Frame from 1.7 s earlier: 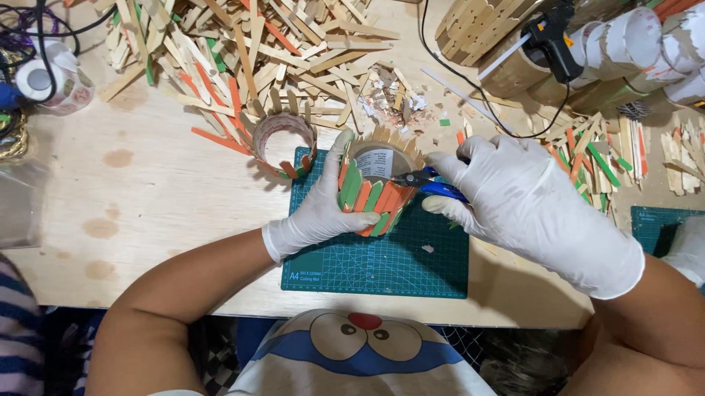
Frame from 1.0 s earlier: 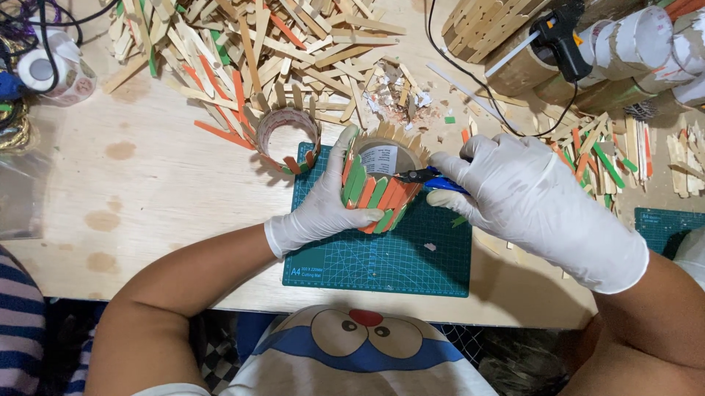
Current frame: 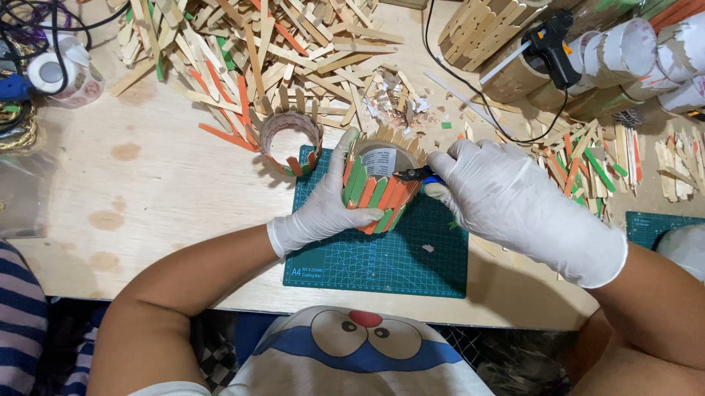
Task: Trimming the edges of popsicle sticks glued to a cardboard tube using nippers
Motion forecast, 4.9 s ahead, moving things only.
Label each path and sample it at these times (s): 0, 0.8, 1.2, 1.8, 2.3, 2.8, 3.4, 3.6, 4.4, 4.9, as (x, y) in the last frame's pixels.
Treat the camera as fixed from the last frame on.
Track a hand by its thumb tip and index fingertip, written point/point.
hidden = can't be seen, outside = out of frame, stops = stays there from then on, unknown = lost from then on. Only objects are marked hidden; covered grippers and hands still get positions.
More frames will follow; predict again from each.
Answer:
blue-handled nippers: (425, 176) (429, 175) (429, 175) (458, 162) (472, 181) (455, 177) (437, 193) (431, 202) (446, 181) (436, 175)
right hand: (435, 186)/(444, 167) (419, 195)/(460, 174) (418, 193)/(460, 170) (448, 182)/(483, 166) (481, 200)/(462, 174) (458, 190)/(452, 177) (437, 198)/(417, 189) (429, 213)/(412, 195) (444, 201)/(444, 173) (427, 195)/(455, 163)

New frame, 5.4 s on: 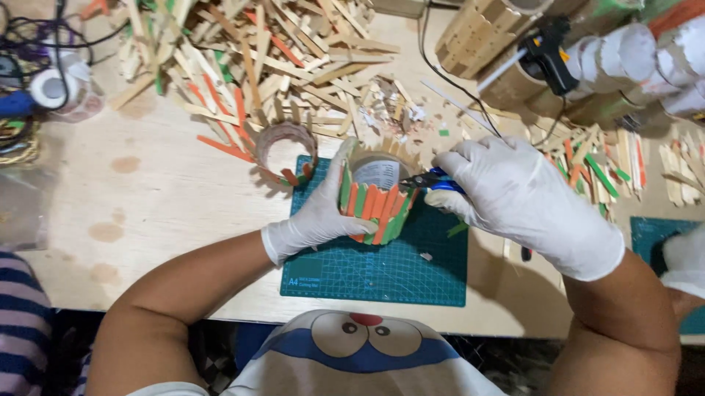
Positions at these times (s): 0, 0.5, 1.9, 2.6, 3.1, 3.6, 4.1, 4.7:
blue-handled nippers: (433, 180) (431, 183) (431, 189) (431, 191) (431, 192) (445, 206) (447, 214) (435, 235)
left hand: (376, 228)/(348, 138) (377, 230)/(350, 138) (378, 231)/(350, 138) (378, 233)/(352, 140) (382, 236)/(358, 134) (386, 233)/(350, 136) (383, 236)/(346, 137) (380, 250)/(361, 154)
right hand: (426, 200)/(449, 165) (423, 203)/(447, 168) (426, 207)/(451, 176) (427, 204)/(450, 180) (423, 205)/(446, 184) (437, 220)/(420, 199) (434, 236)/(423, 197) (412, 249)/(417, 207)

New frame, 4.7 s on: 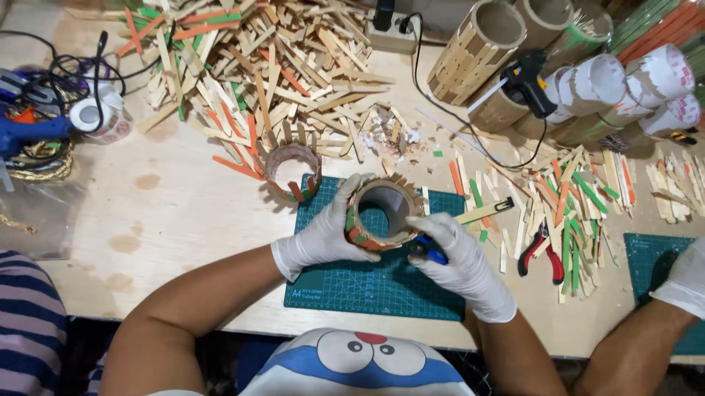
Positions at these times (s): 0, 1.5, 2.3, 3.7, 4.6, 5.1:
blue-handled nippers: (428, 249) (437, 255) (431, 250) (448, 220) (431, 209) (421, 209)
left hand: (377, 262)/(359, 173) outside (382, 340)/(366, 282) (378, 243)/(358, 175) (370, 251)/(361, 181) (370, 251)/(358, 180)
right hand: (407, 262)/(411, 222) (419, 257)/(419, 228) (414, 253)/(414, 225) (441, 233)/(434, 202) (420, 229)/(433, 195) (414, 229)/(430, 194)

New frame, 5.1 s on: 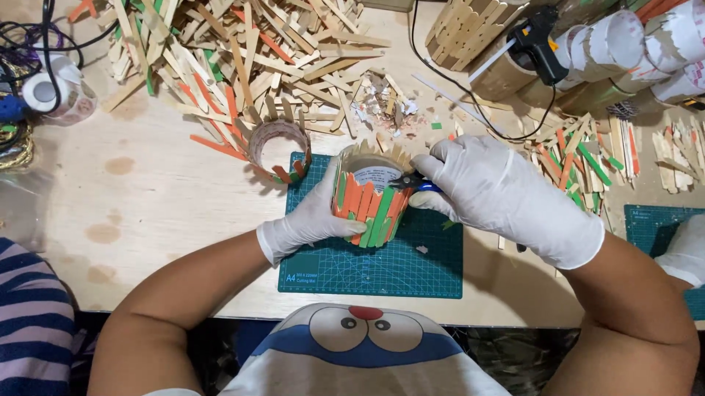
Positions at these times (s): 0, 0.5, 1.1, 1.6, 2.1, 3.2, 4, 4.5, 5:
blue-handled nippers: (419, 183) (422, 187) (419, 192) (419, 191) (420, 191) (424, 186) (425, 168) (419, 181) (415, 182)
left hand: (366, 228)/(352, 152) (370, 231)/(353, 148) (369, 232)/(356, 155) (369, 231)/(357, 153) (371, 238)/(359, 149) (373, 236)/(356, 147) (380, 232)/(354, 137) (376, 223)/(338, 138) (376, 224)/(340, 137)
right hand: (412, 204)/(429, 166) (447, 189)/(436, 176) (415, 208)/(431, 180) (433, 192)/(431, 179) (420, 202)/(437, 181) (417, 202)/(443, 177) (412, 187)/(440, 166) (417, 198)/(434, 173) (414, 194)/(431, 171)

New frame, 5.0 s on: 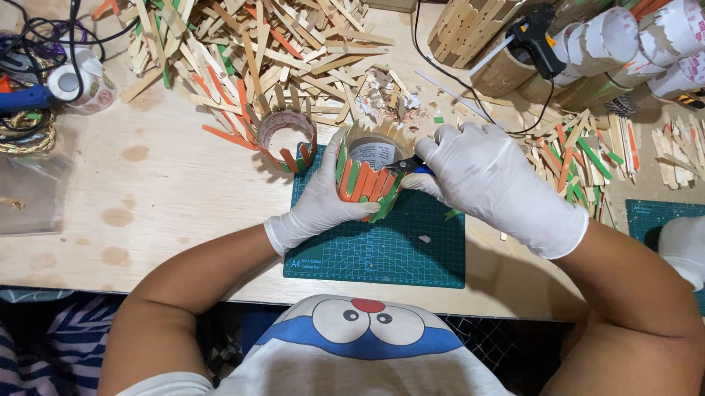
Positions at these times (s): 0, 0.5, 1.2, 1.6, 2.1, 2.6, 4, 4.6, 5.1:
right hand: (414, 178)/(431, 156) (415, 176)/(432, 155) (414, 179)/(431, 156) (406, 180)/(424, 152) (413, 177)/(429, 157) (417, 178)/(430, 158) (402, 185)/(411, 168) (412, 178)/(427, 153) (405, 190)/(434, 156)

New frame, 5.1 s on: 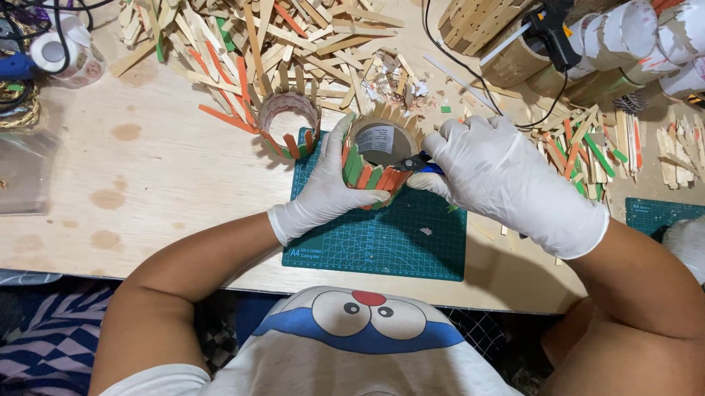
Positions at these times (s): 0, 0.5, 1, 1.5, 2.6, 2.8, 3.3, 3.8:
blue-handled nippers: (423, 164) (421, 166) (421, 166) (421, 165) (419, 165) (417, 162) (413, 156) (412, 155)
right hand: (412, 183)/(444, 149) (415, 180)/(441, 152) (411, 184)/(442, 152) (415, 186)/(446, 153) (426, 175)/(441, 158) (424, 170)/(440, 154) (411, 169)/(433, 145) (416, 166)/(433, 145)

